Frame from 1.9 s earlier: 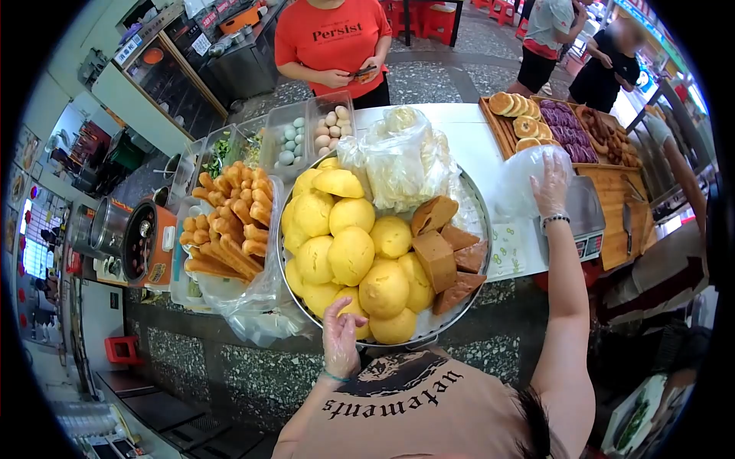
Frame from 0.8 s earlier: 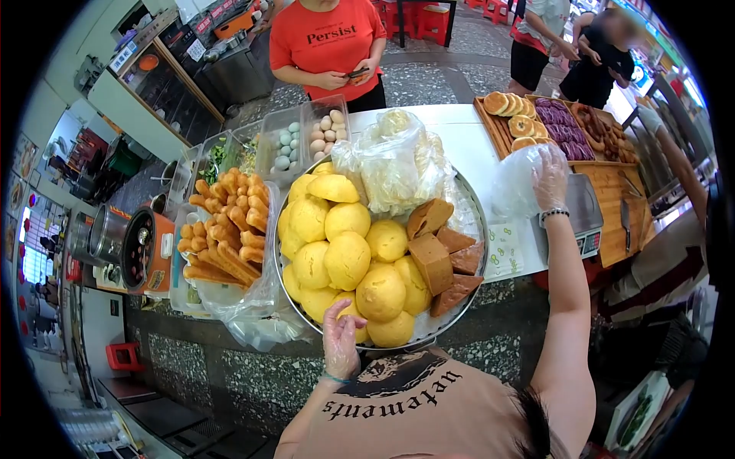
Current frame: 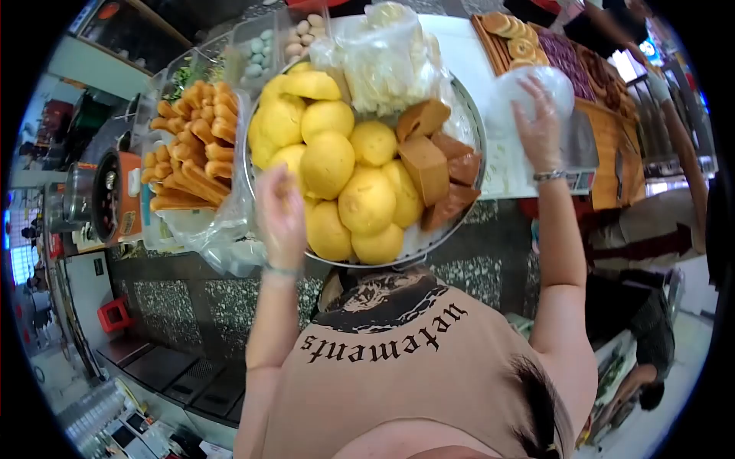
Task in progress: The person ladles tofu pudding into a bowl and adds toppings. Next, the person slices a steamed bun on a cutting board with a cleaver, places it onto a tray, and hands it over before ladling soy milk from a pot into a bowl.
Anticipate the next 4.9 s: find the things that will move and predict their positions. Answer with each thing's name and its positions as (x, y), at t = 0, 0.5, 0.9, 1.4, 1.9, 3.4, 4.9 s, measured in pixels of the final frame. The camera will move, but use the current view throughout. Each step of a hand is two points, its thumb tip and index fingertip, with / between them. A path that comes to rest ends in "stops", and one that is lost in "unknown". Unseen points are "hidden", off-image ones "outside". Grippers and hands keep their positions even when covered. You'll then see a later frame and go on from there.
yellow steamed bun: (327, 163) (340, 154) (328, 164) (339, 210) (536, 168) (617, 181) (606, 154)
cleaver with black handle: (619, 172) (619, 172) (619, 172) (619, 172) (619, 172) (619, 172) (619, 151)
left hand: (295, 189)/(283, 169) (346, 165)/(332, 129) (306, 172)/(306, 139) (320, 215)/(327, 183) (534, 174)/(509, 152) (624, 176)/(613, 168) (608, 158)/(604, 145)
right hand: (515, 102)/(519, 79) (458, 257)/(464, 236) (367, 204)/(389, 164) (351, 213)/(366, 163) (586, 220)/(580, 210) (629, 176)/(630, 177) (625, 166)/(623, 163)

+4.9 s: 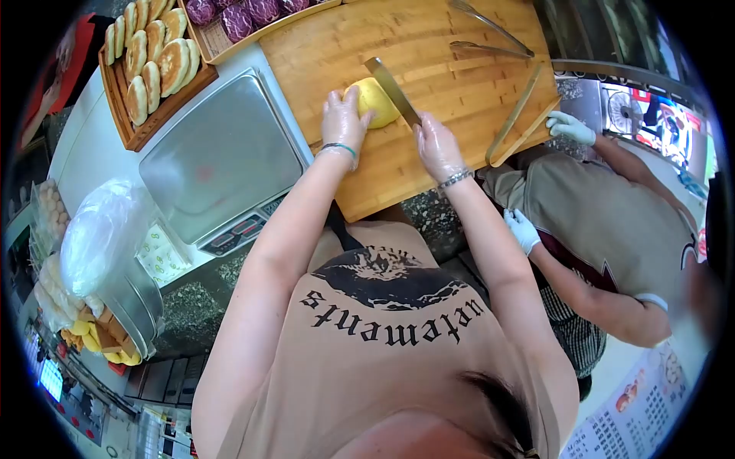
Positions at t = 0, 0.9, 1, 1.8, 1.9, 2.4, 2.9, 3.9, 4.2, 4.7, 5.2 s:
yellow steamed bun: (372, 102) (373, 99) (372, 99) (369, 98) (370, 96) (380, 99) (389, 102) (374, 102) (357, 93) (228, 215) (178, 340)
cleaver with black handle: (394, 94) (376, 94) (364, 83) (338, 96) (355, 95) (430, 91) stops
white rectangular tray: hidden hidden hidden hidden hidden hidden hidden (274, 181) (230, 182) (259, 194) (181, 334)
left hand: (371, 114)/(355, 89) (364, 116)/(352, 98) (363, 116)/(353, 99) (354, 120)/(344, 109) (355, 123)/(343, 110) (387, 124)/(382, 83) (421, 150)/(405, 111) (244, 236)/(237, 213) (201, 225)/(199, 207) (240, 232)/(234, 208) (153, 355)/(151, 322)
right hand: (419, 127)/(419, 118) (400, 121)/(399, 112) (390, 113)/(388, 108) (368, 123)/(366, 116) (383, 129)/(381, 117) (459, 100)/(474, 89) unknown

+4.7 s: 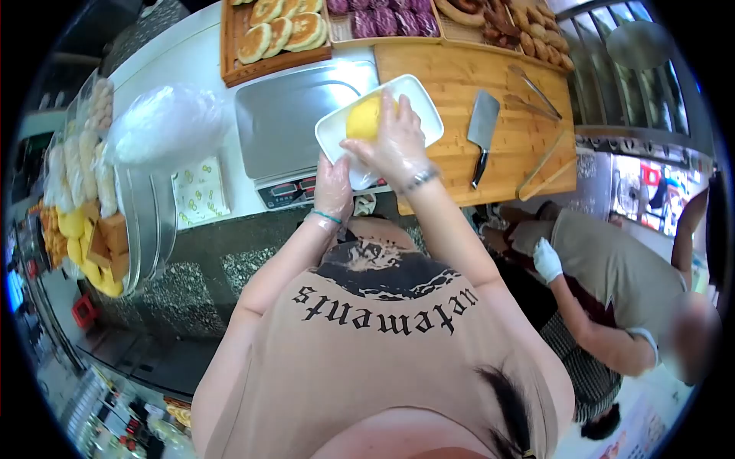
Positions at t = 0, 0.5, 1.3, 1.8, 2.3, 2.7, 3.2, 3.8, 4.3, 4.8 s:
yellow steamed bun: (370, 119) (264, 197) (153, 60) (174, 74) stops
white rectangular tray: (380, 129) (269, 195) (154, 62) (173, 76) stops
left hand: (346, 154)/(344, 138) (205, 215)/(220, 187) (119, 213)/(112, 201) (127, 205)/(116, 192) (125, 206)/(115, 192) (110, 223)/(99, 205) (102, 276)/(100, 252) (108, 273)/(107, 257) (83, 242)/(75, 226) (78, 240)/(73, 224)
right hand: (358, 140)/(392, 94) (357, 170)/(346, 151) (200, 62)/(203, 59) (210, 79)/(210, 80) (96, 51)/(104, 49) (84, 233)/(91, 225) (98, 286)/(109, 279) (103, 281)/(113, 279) (98, 279)/(98, 254) (119, 289)/(130, 283)

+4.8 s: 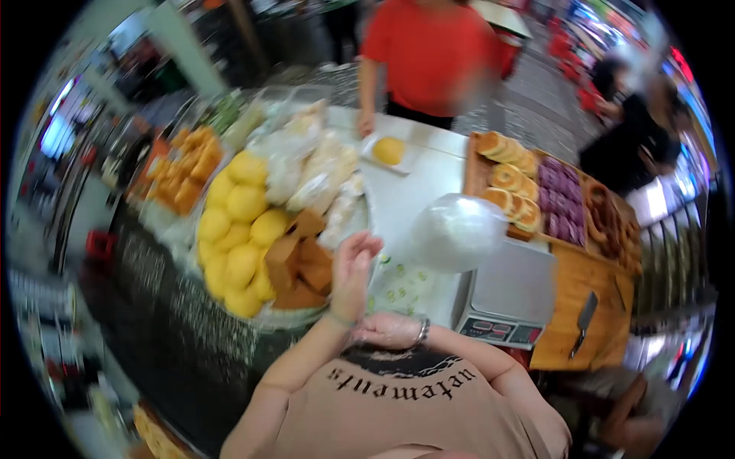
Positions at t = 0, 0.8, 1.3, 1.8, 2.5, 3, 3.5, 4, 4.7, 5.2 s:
left hand: (366, 255)/(367, 234) (156, 277)/(144, 263) (150, 274)/(140, 258) (239, 305)/(234, 286) (241, 337)/(240, 320) (156, 287)/(157, 274) (136, 276)/(138, 264) (108, 272)/(107, 266) (79, 230)/(81, 227) (80, 201)/(82, 199)
right hand: (356, 338)/(359, 337) (369, 314)/(372, 319) (348, 309)/(354, 312) (292, 335)/(294, 338) (278, 330)/(287, 328) (148, 293)/(154, 294) (136, 279)/(143, 280) (110, 270)/(112, 271) (94, 221)/(96, 222) (90, 193)/(93, 194)

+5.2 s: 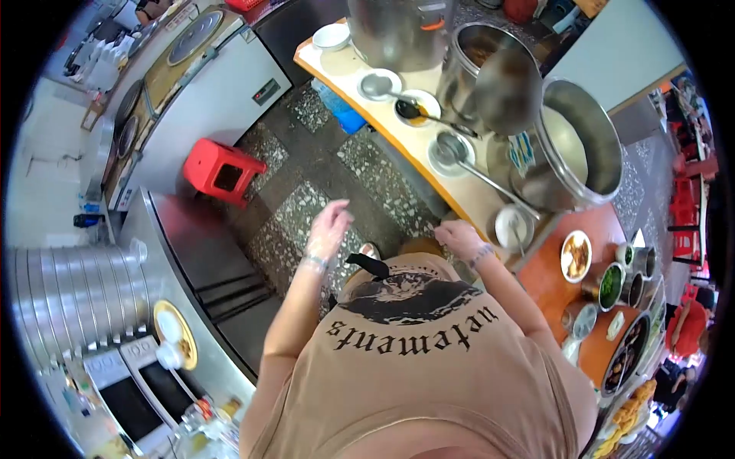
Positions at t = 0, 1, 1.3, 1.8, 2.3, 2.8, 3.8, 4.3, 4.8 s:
white round bowl: (332, 36) (328, 42) (330, 36) (320, 27) (466, 171) (569, 207) (510, 192) (520, 176) (513, 165)
left hand: (346, 217)/(348, 206) (321, 49)/(318, 52) (319, 41)/(317, 42) (317, 26)/(325, 28) (423, 153)/(435, 162) (509, 180)/(507, 192) (474, 185)/(469, 191) (479, 171)/(473, 171) (472, 161)/(467, 159)
right hand: (435, 233)/(441, 239) (352, 72)/(349, 80) (346, 69)/(343, 78) (372, 130)/(371, 137) (499, 252)/(542, 246) (660, 299)/(689, 307) (521, 251)/(520, 253) (512, 246)/(511, 251) (506, 237)/(504, 236)

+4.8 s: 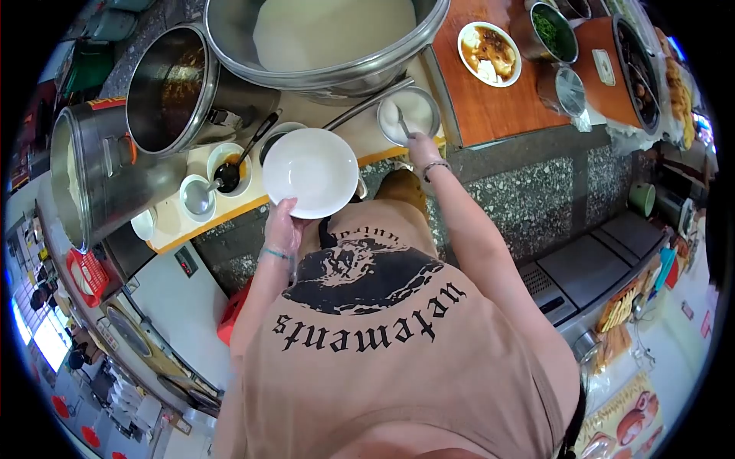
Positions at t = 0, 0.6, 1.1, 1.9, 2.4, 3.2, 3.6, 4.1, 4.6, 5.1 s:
white round bowl: (310, 173) (365, 140) (297, 201) (247, 286) (202, 239) (216, 170) (198, 119) (217, 41) (234, 14) (247, 13)
long-handled steel ladle: (347, 115) (347, 115) (347, 115) (331, 146) outside (319, 3) outside outside outside outside
left hand: (293, 198)/(292, 185) (345, 159)/(342, 145) (294, 232)/(293, 215) (255, 328)/(257, 292) (180, 293)/(180, 250) (176, 221)/(194, 180) (154, 174)/(180, 130) (170, 83)/(200, 58) (177, 54)/(212, 31) (185, 55)/(229, 30)
right hand: (412, 141)/(409, 137) (422, 159)/(419, 151) (429, 101)/(438, 91) (426, 143)/(439, 145) (520, 77)/(523, 66) (372, 8)/(377, 17) (424, 34)/(420, 49) (579, 94)/(535, 104) (604, 190)/(568, 167) (627, 203)/(594, 173)

